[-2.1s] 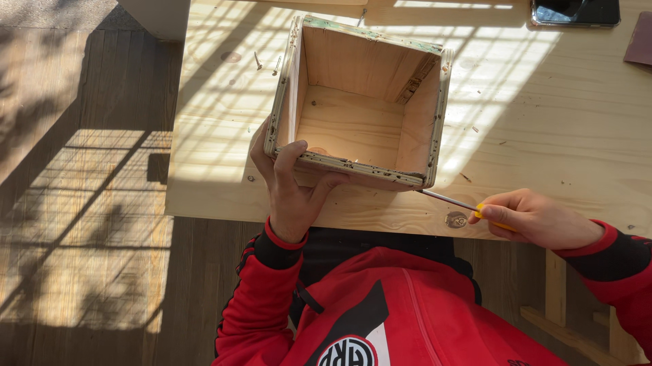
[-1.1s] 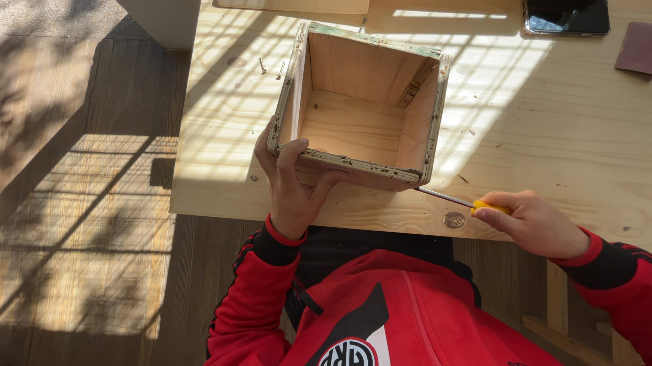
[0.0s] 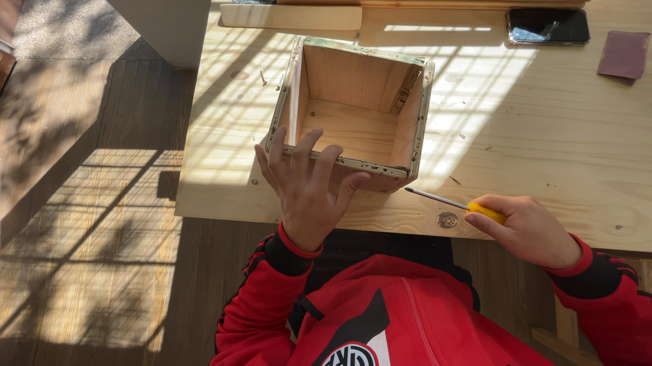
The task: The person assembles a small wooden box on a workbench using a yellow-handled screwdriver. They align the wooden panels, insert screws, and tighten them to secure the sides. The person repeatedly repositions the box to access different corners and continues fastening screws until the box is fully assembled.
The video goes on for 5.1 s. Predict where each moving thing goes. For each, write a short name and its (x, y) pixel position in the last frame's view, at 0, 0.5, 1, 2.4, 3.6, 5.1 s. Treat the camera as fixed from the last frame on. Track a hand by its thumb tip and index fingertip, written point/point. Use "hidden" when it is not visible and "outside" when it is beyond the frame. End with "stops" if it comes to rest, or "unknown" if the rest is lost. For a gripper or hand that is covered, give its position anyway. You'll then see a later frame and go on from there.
open wooden box: (349, 115) (417, 130) (353, 107) (353, 107) (353, 107) (349, 103)
yellow-handled screwdriver: (472, 207) (527, 208) (524, 205) (435, 238) (476, 216) (481, 189)
small metal screw: (280, 81) (280, 81) hidden (370, 214) (438, 148) (425, 138)
left hand: (365, 169)/(338, 155) (410, 197)/(407, 183) (291, 91)/(277, 77) (372, 213)/(375, 214) (440, 155)/(448, 160) (294, 77)/(282, 53)
right hand: (470, 216)/(473, 219) (521, 215)/(518, 219) (518, 211)/(516, 218) (432, 246)/(430, 233) (484, 225)/(476, 212) (480, 199)/(490, 188)

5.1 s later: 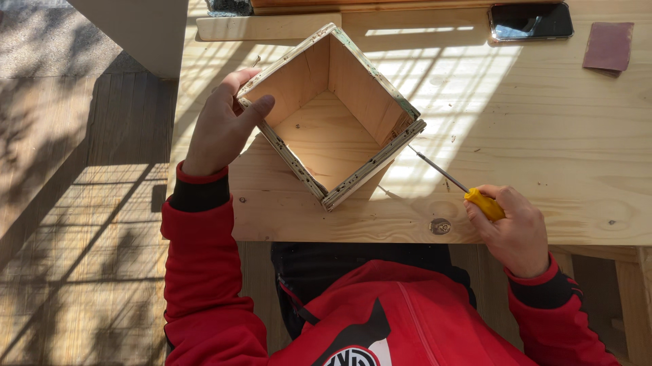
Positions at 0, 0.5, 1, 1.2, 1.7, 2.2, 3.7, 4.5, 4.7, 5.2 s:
open wooden box: (330, 117) (347, 162) stops
yellow-handled screwdriver: (472, 194) (494, 172) (494, 161) (499, 158) (494, 155) (494, 148) (491, 147) stops
left hand: (269, 97)/(257, 71) (270, 179)/(277, 137) (299, 85)/(321, 89) (298, 86)/(323, 90) (292, 91)/(313, 92) stops
right hand: (471, 204)/(481, 192) (497, 178)/(501, 163) (527, 178)/(527, 154) (546, 164)/(551, 158) (539, 162)/(540, 160) (552, 143)/(534, 154) (539, 145)/(530, 153) (534, 147)/(530, 143) (537, 148)/(538, 143) (538, 146)/(531, 148)

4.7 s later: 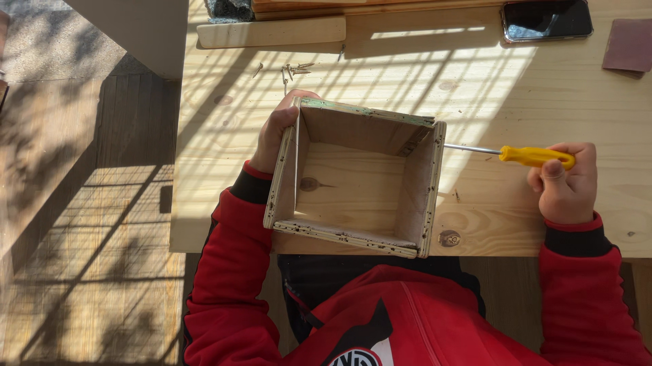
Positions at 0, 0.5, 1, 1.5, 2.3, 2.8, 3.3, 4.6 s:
right hand: (556, 160)/(557, 153) (557, 158)/(548, 158) (548, 160)/(564, 148) (548, 158)/(546, 156) (551, 152)/(541, 162) (551, 155)/(558, 145) (542, 155)/(559, 143) (544, 160)/(545, 153)

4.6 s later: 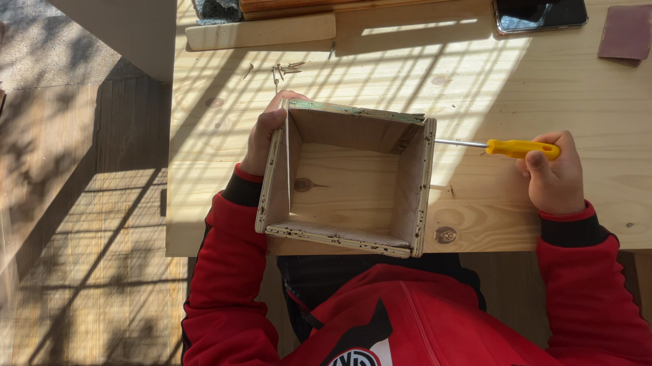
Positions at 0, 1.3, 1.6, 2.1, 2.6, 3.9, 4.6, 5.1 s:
yellow-handled screwdriver: (494, 146) (494, 153) (494, 149) (494, 154) (505, 158) (509, 158) (501, 182) (501, 182)
square plywood panel: hidden outside outside outside outside outside (416, 198) (354, 176)
left hand: (281, 112)/(303, 106) (278, 111)/(303, 108) (278, 113)/(302, 108) (275, 113)/(303, 110) (226, 93)/(235, 84) outside (314, 194)/(336, 183) (274, 157)/(282, 128)
right hand: (536, 154)/(538, 146) (496, 165)/(504, 150) (486, 161)/(508, 144) (491, 161)/(493, 164) (505, 167)/(519, 153) (504, 179)/(537, 153) (495, 290)/(514, 185) (411, 257)/(453, 183)

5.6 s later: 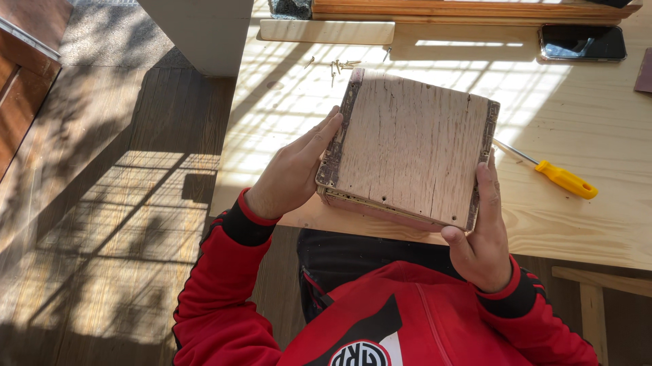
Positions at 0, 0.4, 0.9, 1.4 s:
open wooden box: (377, 211) (388, 213) (428, 193) (439, 183)
square plywood panel: (410, 148) (410, 150) (430, 123) (442, 110)
left hand: (319, 150)/(341, 116) (340, 206)/(324, 139) (373, 185)/(345, 135) (387, 171)/(356, 129)
right hand: (448, 233)/(485, 168) (456, 239)/(484, 171) (494, 194)/(514, 135) (509, 176)/(528, 118)

